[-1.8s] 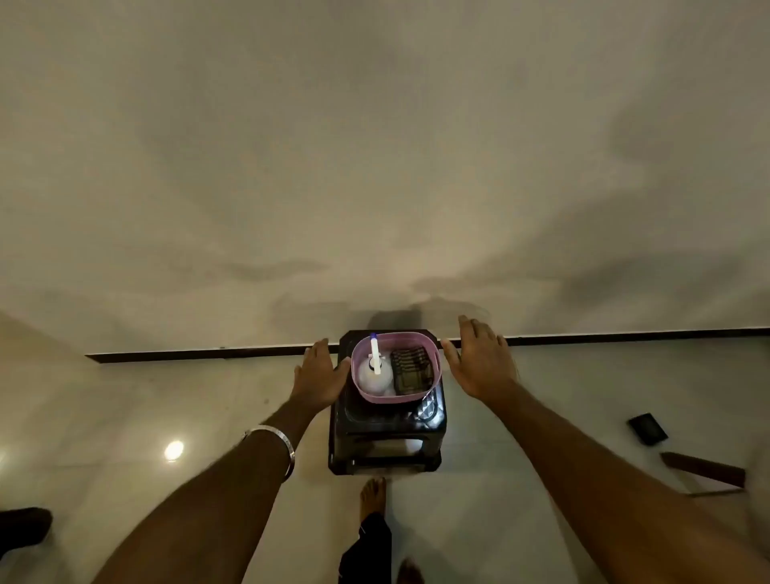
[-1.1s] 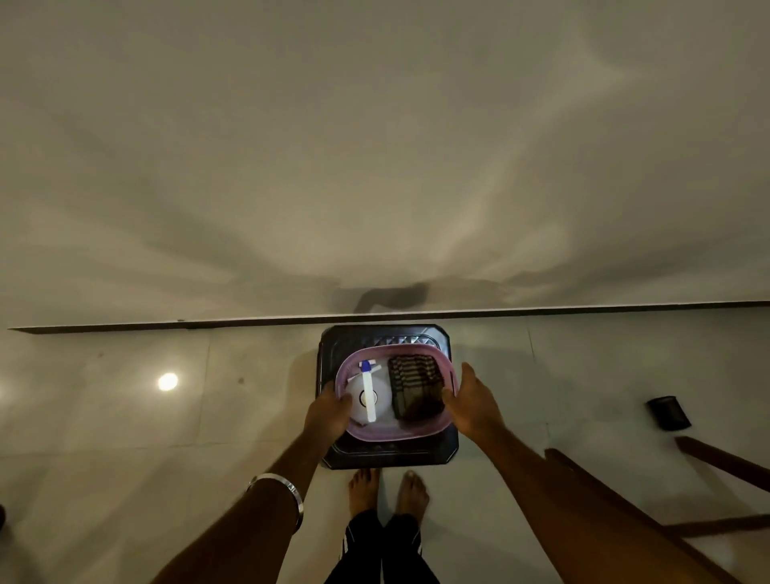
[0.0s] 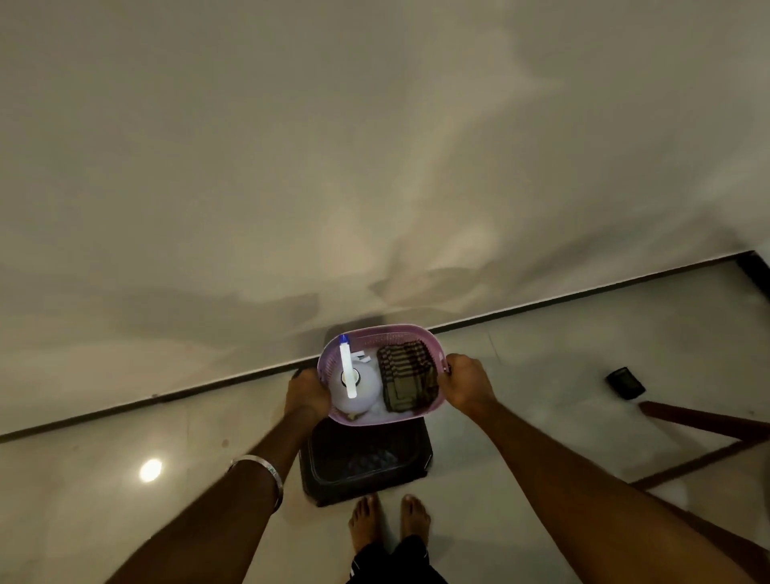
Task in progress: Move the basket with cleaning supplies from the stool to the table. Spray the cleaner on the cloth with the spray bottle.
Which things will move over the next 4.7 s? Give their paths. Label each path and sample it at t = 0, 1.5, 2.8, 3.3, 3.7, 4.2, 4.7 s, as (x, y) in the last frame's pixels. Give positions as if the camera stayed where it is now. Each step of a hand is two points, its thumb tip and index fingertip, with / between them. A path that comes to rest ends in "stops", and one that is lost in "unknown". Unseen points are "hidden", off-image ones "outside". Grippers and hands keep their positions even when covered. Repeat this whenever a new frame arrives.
pink plastic basket: (383, 374) outside outside outside outside outside outside
white spray bottle with blue nozzle: (353, 382) outside outside outside outside outside outside
folded checkered cloth: (408, 376) outside hidden outside outside outside outside
left hand: (327, 383)/(327, 386) outside outside outside outside outside outside
right hand: (440, 374)/(441, 379) outside unknown

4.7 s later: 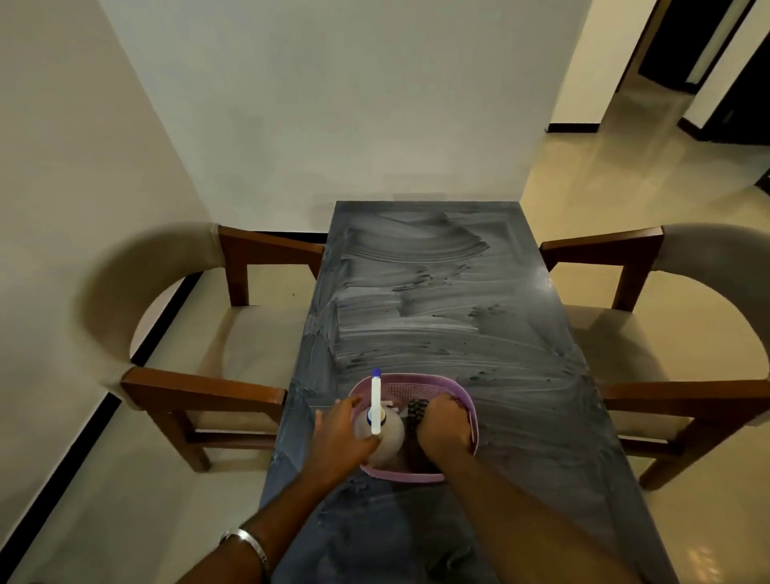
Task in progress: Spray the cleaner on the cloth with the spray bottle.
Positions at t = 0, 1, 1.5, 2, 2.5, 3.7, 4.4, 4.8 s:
white spray bottle with blue nozzle: (378, 426) (379, 423) (380, 423) (380, 426) (384, 395) (416, 356) (417, 387) (407, 374)
folded checkered cloth: (421, 431) (431, 421) (431, 427) (441, 414) (460, 345) (466, 221) (472, 228) (484, 252)
left hand: (382, 433)/(361, 395) (399, 415)/(389, 395) (395, 412)/(378, 380) (396, 407)/(385, 380) (397, 356)/(399, 329) (435, 269)/(446, 284) (435, 296)/(445, 301) (414, 303)/(429, 291)
right hand: (430, 412)/(435, 407) (454, 402)/(439, 403) (425, 414)/(429, 409) (445, 395)/(444, 387) (458, 346)/(452, 334) (482, 215)/(460, 208) (487, 222)/(467, 212) (500, 246)/(476, 241)

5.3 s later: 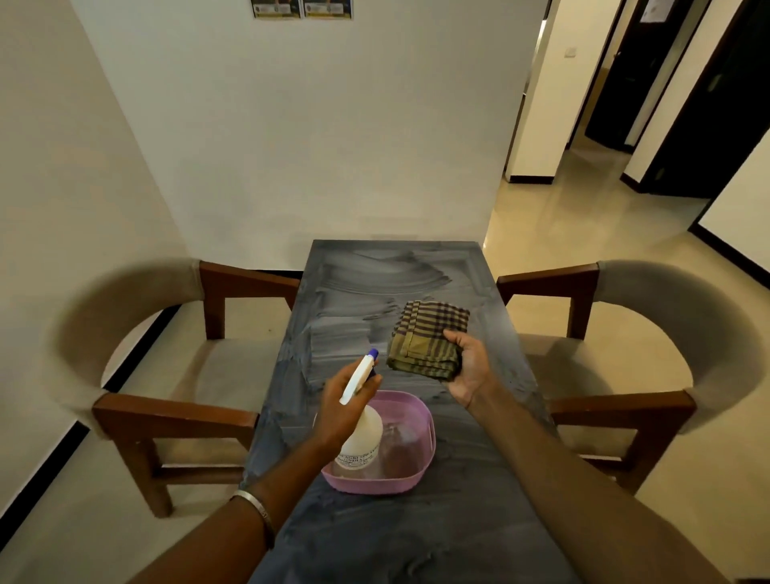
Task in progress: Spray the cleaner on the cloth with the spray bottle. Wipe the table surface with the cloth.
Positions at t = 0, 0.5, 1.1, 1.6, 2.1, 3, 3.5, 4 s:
white spray bottle with blue nozzle: (357, 424) (356, 437) (362, 446) (356, 451) (356, 452) stops
folded checkered cloth: (428, 340) (430, 361) (434, 382) (432, 392) (434, 405) (368, 581) (278, 543) (249, 581)
left hand: (377, 378)/(375, 366) (373, 416)/(357, 383) (375, 432)/(360, 396) (367, 438)/(352, 401) (360, 456)/(349, 418) outside/(250, 550) (217, 549)/(224, 524) (201, 556)/(216, 531)
right hand: (442, 337)/(425, 333) (445, 359)/(431, 353) (448, 380)/(432, 373) (445, 391)/(430, 381) (450, 404)/(434, 393) (381, 580)/(370, 555) (278, 543)/(284, 512) outside/(218, 576)

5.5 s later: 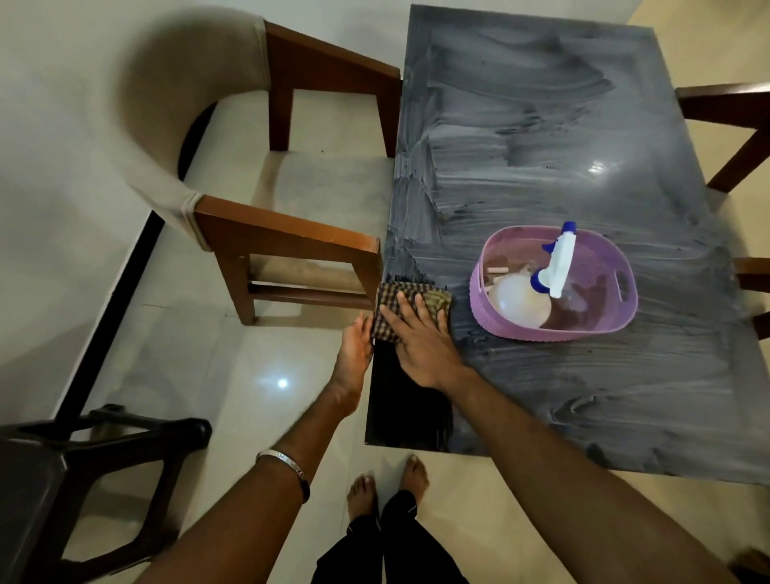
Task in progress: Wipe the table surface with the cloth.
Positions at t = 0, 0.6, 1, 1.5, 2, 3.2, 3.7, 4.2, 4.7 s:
folded checkered cloth: (411, 312) (422, 326) (418, 330) (414, 174) (412, 218) (531, 406) (521, 409) (573, 423) (627, 416)
left hand: (356, 323)/(367, 313) (357, 290)/(367, 287) (356, 273)/(368, 271) (360, 264)/(371, 262) (351, 273)/(369, 270) (373, 396)/(399, 403) (410, 414)/(389, 376) (447, 413)/(430, 375) (522, 424)/(490, 381)
right hand: (399, 342)/(384, 302) (407, 358)/(395, 317) (402, 359)/(391, 318) (394, 191)/(394, 165) (393, 239)/(389, 208) (507, 433)/(505, 388) (493, 438)/(496, 390) (546, 453)/(547, 408) (593, 439)/(599, 393)

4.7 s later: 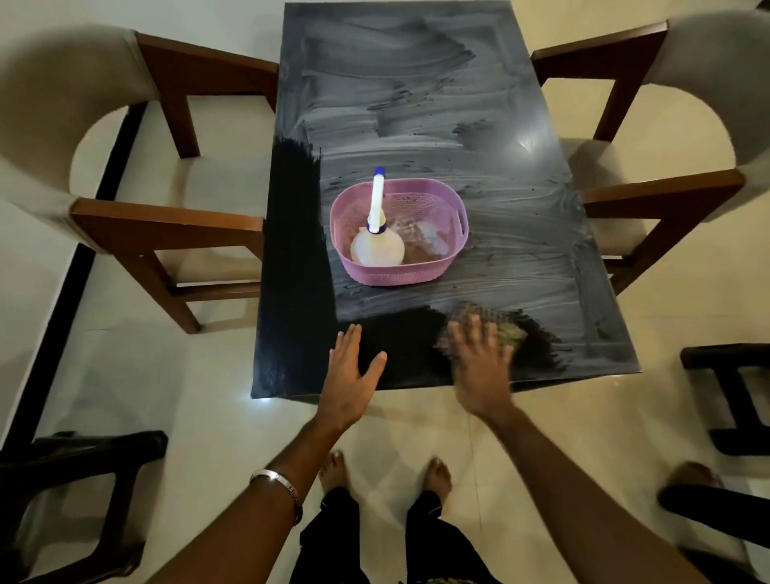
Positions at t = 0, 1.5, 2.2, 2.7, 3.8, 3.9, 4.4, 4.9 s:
folded checkered cloth: (481, 335) (578, 315) (541, 356) (554, 350) (501, 319) (555, 296) (537, 329) (594, 247)
left hand: (380, 353)/(356, 323) (418, 336)/(388, 311) (428, 327)/(405, 309) (474, 332)/(449, 314) (460, 324)/(433, 304) (466, 319)/(440, 300) (505, 299)/(478, 287) (530, 304)/(500, 292)
right hand: (457, 361)/(458, 320) (556, 339)/(560, 305) (531, 391)/(519, 349) (530, 387)/(527, 340) (497, 350)/(479, 312) (543, 323)/(533, 287) (538, 367)/(514, 330) (590, 271)/(572, 243)

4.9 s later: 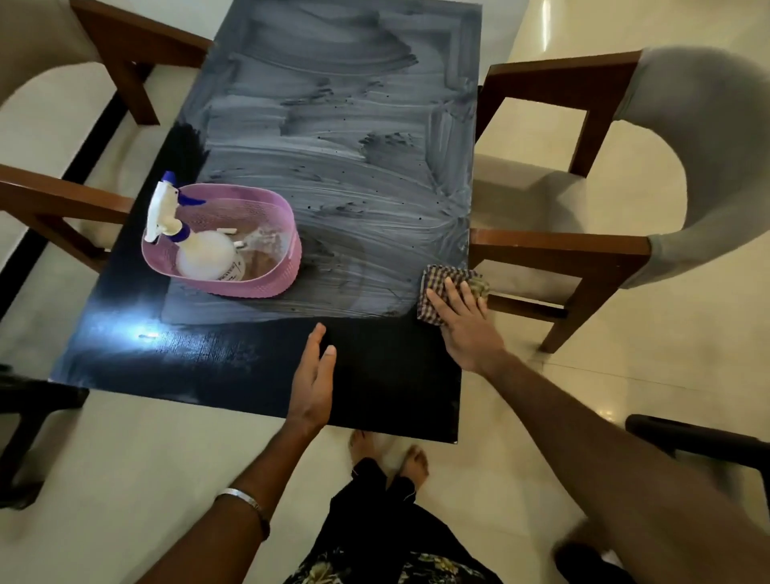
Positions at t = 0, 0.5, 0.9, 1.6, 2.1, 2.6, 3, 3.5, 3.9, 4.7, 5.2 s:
folded checkered cloth: (452, 295) (443, 374) (449, 253) (450, 237) (449, 281) (445, 201) (429, 259) (451, 172) (458, 109) (454, 87) (454, 190)
left hand: (329, 347)/(322, 326) (348, 336)/(340, 313) (353, 330)/(346, 307) (370, 304)/(358, 284) (375, 301)/(361, 283) (380, 302)/(363, 285) (377, 301)/(359, 282) (390, 262)/(368, 253) (406, 240)/(383, 236) (404, 218)/(381, 212) (393, 202)/(375, 188)
right hand: (442, 321)/(431, 287) (430, 402)/(426, 357) (434, 280)/(431, 246) (440, 263)/(431, 232) (447, 321)/(423, 282) (443, 224)/(423, 197) (427, 297)/(402, 265) (448, 196)/(432, 168) (453, 132)/(440, 109) (449, 108)/(435, 87) (458, 221)/(435, 188)

